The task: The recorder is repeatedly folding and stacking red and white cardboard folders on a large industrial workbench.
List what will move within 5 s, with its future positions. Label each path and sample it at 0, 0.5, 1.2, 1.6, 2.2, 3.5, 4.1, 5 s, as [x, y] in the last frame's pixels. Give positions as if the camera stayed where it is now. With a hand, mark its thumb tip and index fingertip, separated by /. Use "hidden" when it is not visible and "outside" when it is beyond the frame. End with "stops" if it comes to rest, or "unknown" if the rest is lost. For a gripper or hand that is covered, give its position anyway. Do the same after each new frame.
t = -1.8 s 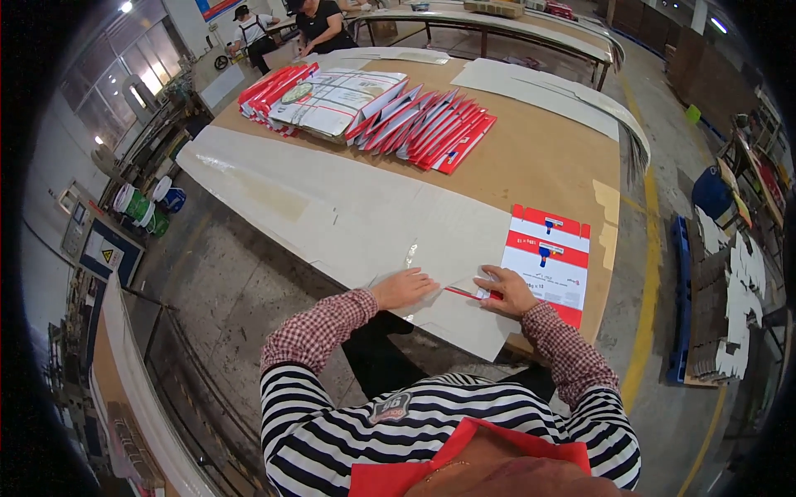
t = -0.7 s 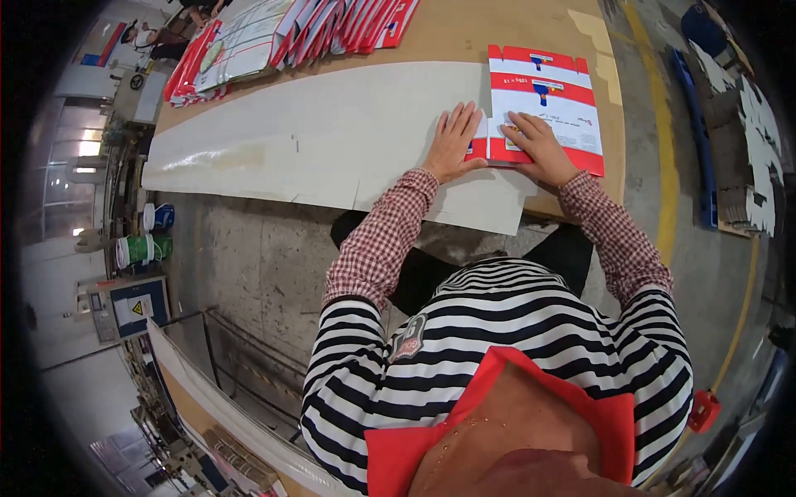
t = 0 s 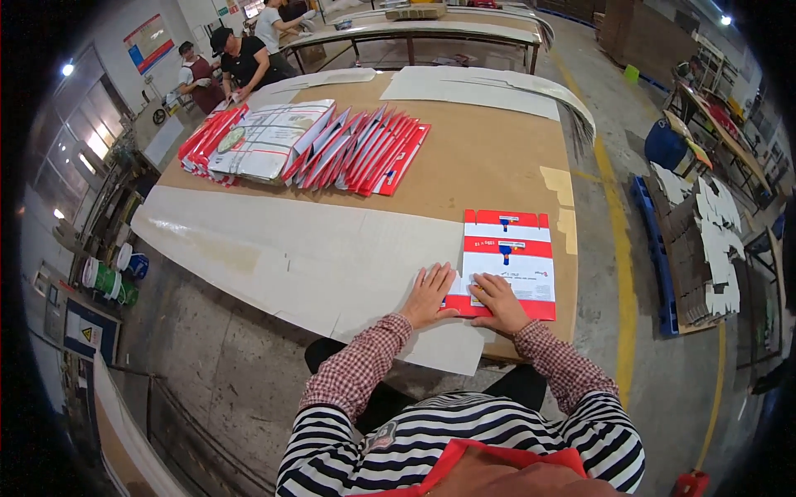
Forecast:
red and white cardboard folder: [498, 276] [500, 273] [505, 267] [545, 176] [445, 158] [410, 172] [458, 165] hidden
fanned stack of folded red and white folders: [379, 152] [379, 152] [379, 152] [379, 152] [379, 152] [376, 151] [376, 130] [371, 151]
left hand: [459, 314]/[451, 272] [464, 303]/[464, 276] [463, 286]/[467, 263] [441, 264]/[429, 237] [435, 276]/[416, 253] [353, 188]/[373, 191] [341, 154]/[358, 151] [372, 265]/[380, 262]
right hand: [474, 324]/[472, 286] [471, 324]/[470, 293] [571, 296]/[561, 291] [564, 228]/[570, 208] [457, 167]/[462, 151] [412, 189]/[420, 173] [501, 179]/[496, 157] [488, 344]/[457, 304]

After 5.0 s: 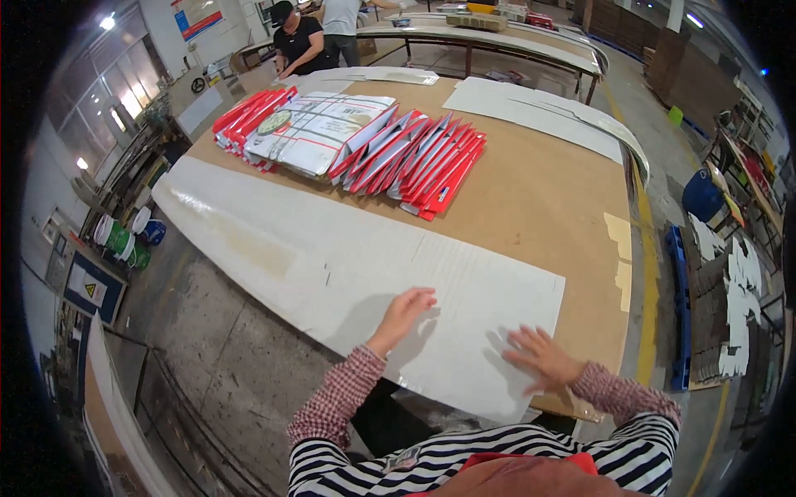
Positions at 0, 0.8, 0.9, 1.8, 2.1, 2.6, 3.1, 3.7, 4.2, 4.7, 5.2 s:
red and white cardboard folder: [479, 335] [485, 328] [511, 340] [554, 349] [558, 349] [560, 353] [566, 349] [571, 316] [554, 340] [550, 321] [551, 329]
left hand: [426, 297]/[433, 293] [474, 363]/[467, 322] [497, 386]/[508, 340] [548, 396]/[563, 366] [519, 387]/[533, 362] [518, 357]/[514, 352] [547, 406]/[560, 368] [544, 415]/[563, 364] [505, 343]/[504, 329] [472, 336]/[467, 329] [449, 361]/[464, 339]
right hand: [529, 393]/[507, 350] [585, 370]/[580, 355] [602, 384]/[603, 370] [573, 383]/[586, 358] [568, 386]/[570, 365] [568, 387]/[571, 366] [579, 386]/[596, 360] [570, 362]/[575, 333] [594, 355]/[608, 320] [539, 355]/[545, 342] [503, 360]/[500, 337]

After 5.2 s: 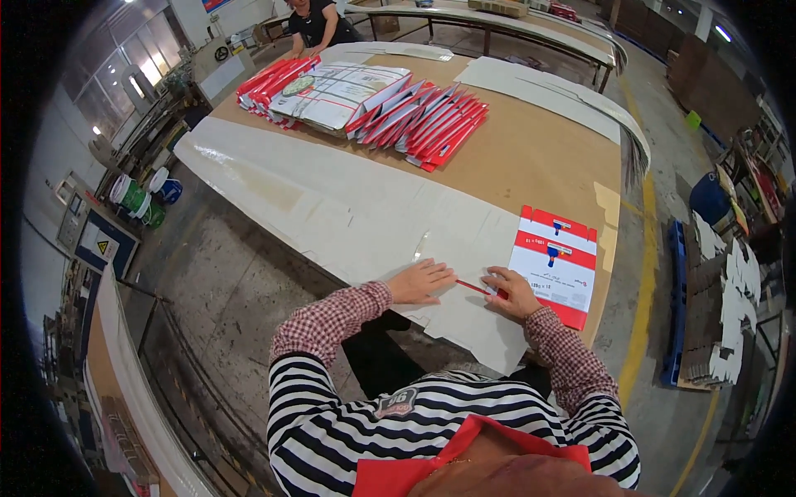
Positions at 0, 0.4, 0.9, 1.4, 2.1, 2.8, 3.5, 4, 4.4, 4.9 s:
red and white cardboard folder: [535, 276] [537, 273] [536, 279] [546, 271] [544, 265] [542, 178] [471, 146] [477, 144] [476, 143] [466, 148]
fanned stack of folded red and white folders: [442, 127] [442, 127] [442, 127] [442, 127] [442, 127] [442, 127] [442, 127] [442, 127] [456, 118] [440, 117]
left hand: [438, 297]/[453, 277] [443, 264]/[422, 236] [430, 255]/[424, 248] [495, 298]/[499, 253] [498, 277]/[507, 256] [464, 243]/[453, 218] [466, 254]/[455, 234] [433, 172]/[436, 173] [432, 149]/[432, 151] [403, 137]/[404, 141]
right hand: [487, 299]/[487, 278] [486, 299]/[484, 279] [482, 303]/[480, 282] [512, 306]/[517, 271] [529, 306]/[533, 285] [583, 210]/[583, 195] [474, 156]/[486, 149] [469, 161]/[477, 150] [473, 165]/[482, 146] [468, 172]/[479, 151]

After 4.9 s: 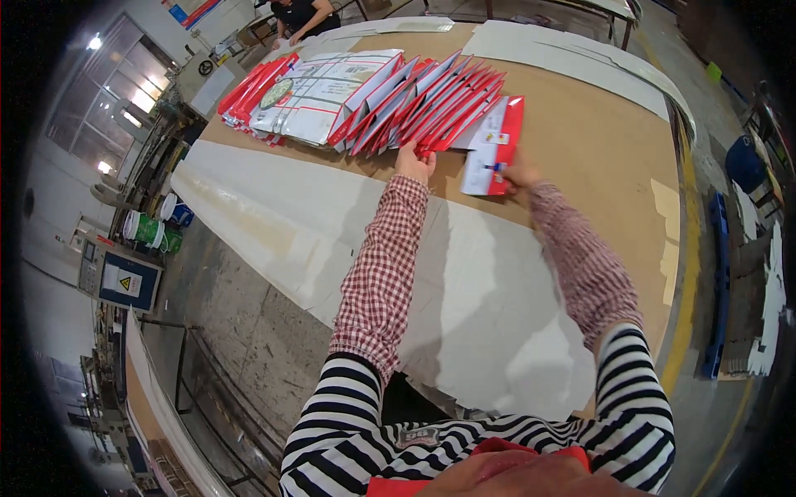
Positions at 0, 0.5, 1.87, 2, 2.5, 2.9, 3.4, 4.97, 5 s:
red and white cardboard folder: [493, 144] [469, 144] hidden hidden hidden hidden hidden hidden hidden
red and white cardboard folder: hidden [516, 317] [596, 336] [595, 334] [598, 344] [599, 342] [616, 348] [590, 315] [589, 315]
fanned stack of folded red and white folders: [453, 107] [455, 123] stops
left hand: [410, 137]/[413, 141] [436, 208]/[445, 201] [572, 387]/[577, 379] [577, 372]/[577, 367] [546, 397]/[575, 370] [564, 370]/[576, 353] [579, 421]/[612, 375] [482, 350]/[495, 329] [473, 351]/[488, 330]
right hand: [499, 171]/[509, 141] [523, 280]/[520, 235] [636, 407]/[650, 388] [641, 386]/[665, 365] [605, 399]/[612, 372] [605, 391]/[612, 371] [655, 399]/[664, 391] [527, 349]/[524, 322] [527, 350]/[524, 324]

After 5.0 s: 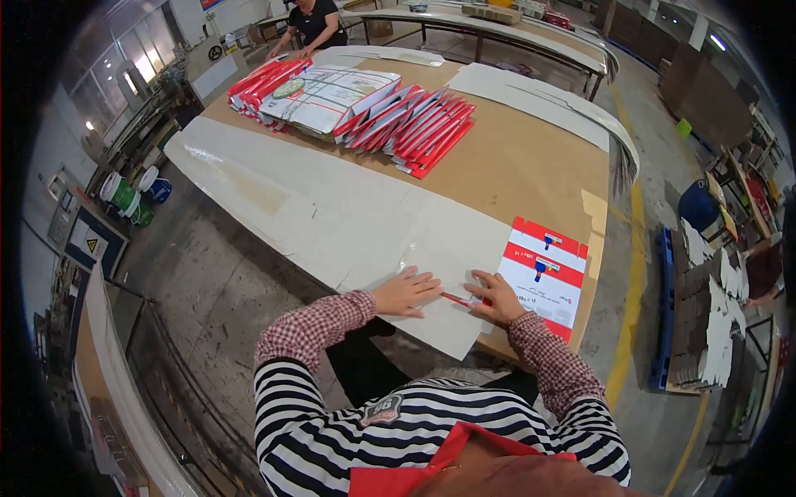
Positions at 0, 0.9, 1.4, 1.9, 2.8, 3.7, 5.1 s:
red and white cardboard folder: [522, 283] [523, 284] [530, 281] [528, 286] [558, 186] [469, 153] [451, 154]
left hand: [425, 308]/[439, 289] [452, 285]/[442, 269] [483, 305]/[488, 263] [484, 303]/[493, 275] [460, 261]/[452, 231] [471, 274]/[463, 244] [493, 346]/[512, 333]
right hand: [471, 308]/[468, 286] [467, 314]/[464, 293] [497, 314]/[506, 277] [484, 330]/[498, 293] [568, 228]/[576, 213] [469, 166]/[479, 157] [565, 375]/[574, 360]

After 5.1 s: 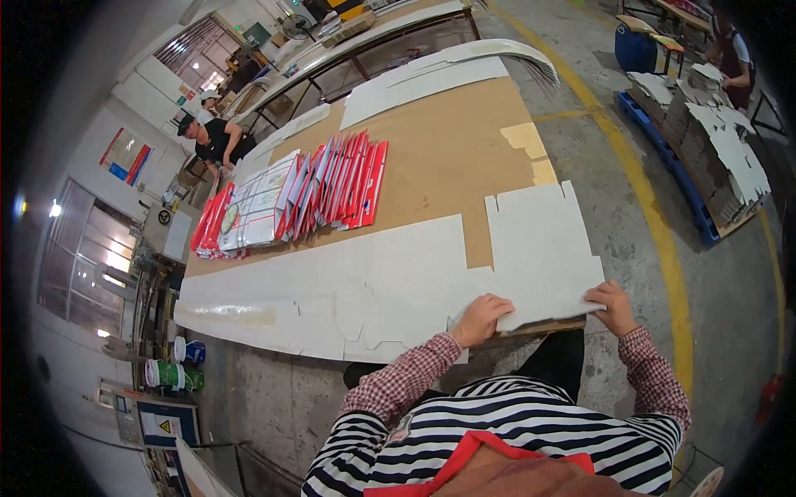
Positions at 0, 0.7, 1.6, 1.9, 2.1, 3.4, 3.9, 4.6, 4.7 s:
red and white cardboard folder: [516, 273] [529, 270] [538, 271] [571, 266] [524, 259] [517, 268] [516, 264] stops
left hand: [505, 327]/[514, 306] [507, 335]/[515, 304] [552, 338]/[550, 291] [567, 360]/[575, 299] [524, 344]/[526, 304] [434, 334]/[435, 310] [415, 312]/[391, 316] [482, 305]/[467, 279] [495, 316]/[479, 270]
right hand: [591, 312]/[589, 293] [555, 314]/[552, 291] [616, 295]/[633, 273] [593, 278]/[604, 255] [561, 287]/[535, 252] [488, 316]/[474, 299] [486, 316]/[471, 298] [490, 328]/[476, 304] [509, 324]/[490, 296]

